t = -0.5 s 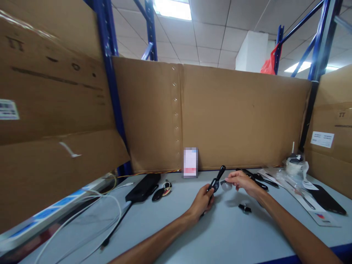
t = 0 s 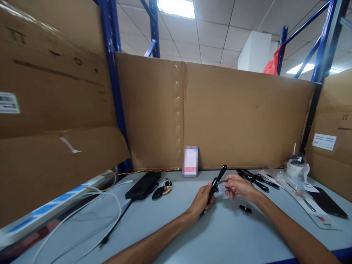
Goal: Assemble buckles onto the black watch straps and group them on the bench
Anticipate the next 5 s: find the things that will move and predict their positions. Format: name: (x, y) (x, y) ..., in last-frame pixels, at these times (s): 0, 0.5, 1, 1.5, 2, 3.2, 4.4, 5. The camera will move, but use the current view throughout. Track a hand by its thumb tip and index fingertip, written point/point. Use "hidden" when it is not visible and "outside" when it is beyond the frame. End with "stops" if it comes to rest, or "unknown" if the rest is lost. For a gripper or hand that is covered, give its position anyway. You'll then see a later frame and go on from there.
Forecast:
left hand: (214, 180)/(216, 192) (213, 178)/(216, 191) (222, 190)/(218, 193) (215, 180)/(217, 190) (214, 179)/(216, 191) (220, 189)/(217, 193) stops
right hand: (221, 183)/(224, 185) (224, 182)/(227, 183) (218, 189)/(224, 190) (223, 188)/(226, 186) (220, 186)/(224, 188) (219, 182)/(225, 187) (219, 186)/(223, 192) (236, 196)/(243, 195)

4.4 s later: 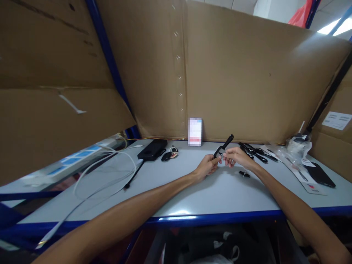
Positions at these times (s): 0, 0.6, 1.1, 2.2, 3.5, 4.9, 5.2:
small black buckle piece: (244, 174) (244, 174) (243, 176) (231, 152) (223, 155) (224, 157) (224, 159)
right hand: (222, 154)/(225, 160) (236, 164)/(243, 164) (245, 181)/(242, 174) (228, 154)/(231, 150) (227, 156)/(225, 159) (225, 158)/(222, 156) (223, 159)/(225, 159)

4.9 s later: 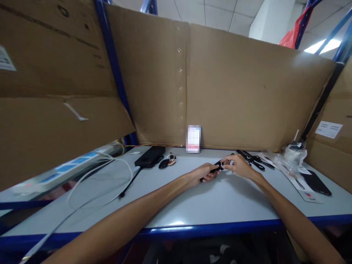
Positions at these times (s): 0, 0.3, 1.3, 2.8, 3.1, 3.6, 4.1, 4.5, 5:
left hand: (221, 165)/(218, 174) (223, 169)/(218, 174) (223, 171)/(217, 175) stops
right hand: (223, 166)/(220, 164) (221, 166)/(223, 167) (220, 167)/(225, 172) (221, 167)/(224, 170) (220, 165)/(223, 171) (220, 168)/(225, 172) (223, 168)/(223, 168) (219, 167)/(224, 175) (219, 166)/(226, 174)

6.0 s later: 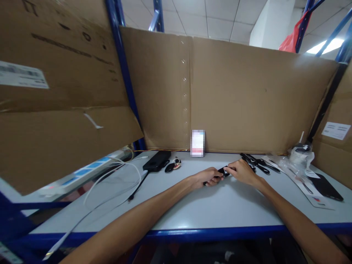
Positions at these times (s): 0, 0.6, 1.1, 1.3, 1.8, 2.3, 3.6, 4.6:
black watch with strap: (223, 171) (222, 171) (223, 169) (222, 167) (221, 167) (220, 167) (220, 165) (232, 175)
left hand: (226, 175)/(221, 180) (226, 175)/(221, 179) (226, 175)/(222, 179) (222, 173)/(222, 178) (222, 172)/(223, 177) (222, 172)/(224, 175) (223, 169)/(222, 174) (228, 176)/(227, 183)
right hand: (225, 168)/(232, 175) (224, 169)/(224, 175) (226, 166)/(230, 173) (225, 167)/(227, 173) (224, 167)/(226, 171) (225, 167)/(226, 171) (224, 164)/(224, 174) (236, 170)/(232, 169)

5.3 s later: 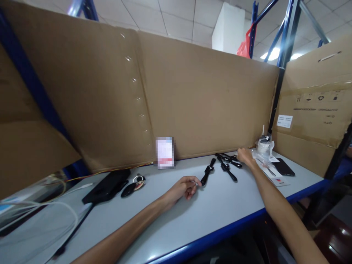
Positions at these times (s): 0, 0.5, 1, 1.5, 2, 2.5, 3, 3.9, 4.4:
black watch with strap: (238, 157) (238, 157) (235, 154) (219, 153) (214, 166) (219, 164) (202, 183) (197, 174) (195, 177)
left hand: (197, 186)/(201, 186) (203, 184)/(206, 182) (202, 180)/(203, 185) (190, 175)/(192, 173) (188, 179)/(193, 176) (187, 177)/(191, 174) (197, 180)/(198, 181) (195, 177)/(196, 181) (196, 178)/(196, 183)
right hand: (239, 156)/(239, 155) (240, 162)/(241, 162) (239, 158)/(241, 160) (225, 157)/(227, 157) (222, 170)/(224, 170) (227, 168)/(230, 168) (211, 180)/(216, 178) (201, 165)/(205, 169) (196, 175)/(201, 182)

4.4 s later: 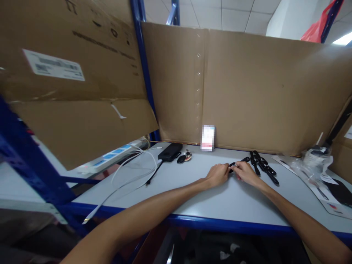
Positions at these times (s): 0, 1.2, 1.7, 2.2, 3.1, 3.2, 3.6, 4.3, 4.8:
right hand: (231, 166)/(234, 174) (237, 168)/(231, 169) (238, 167)/(231, 167) (239, 167)/(230, 166) (241, 168)/(230, 169) (242, 168)/(231, 169) (242, 169)/(232, 169) (234, 169)/(231, 164) (234, 170)/(232, 170)

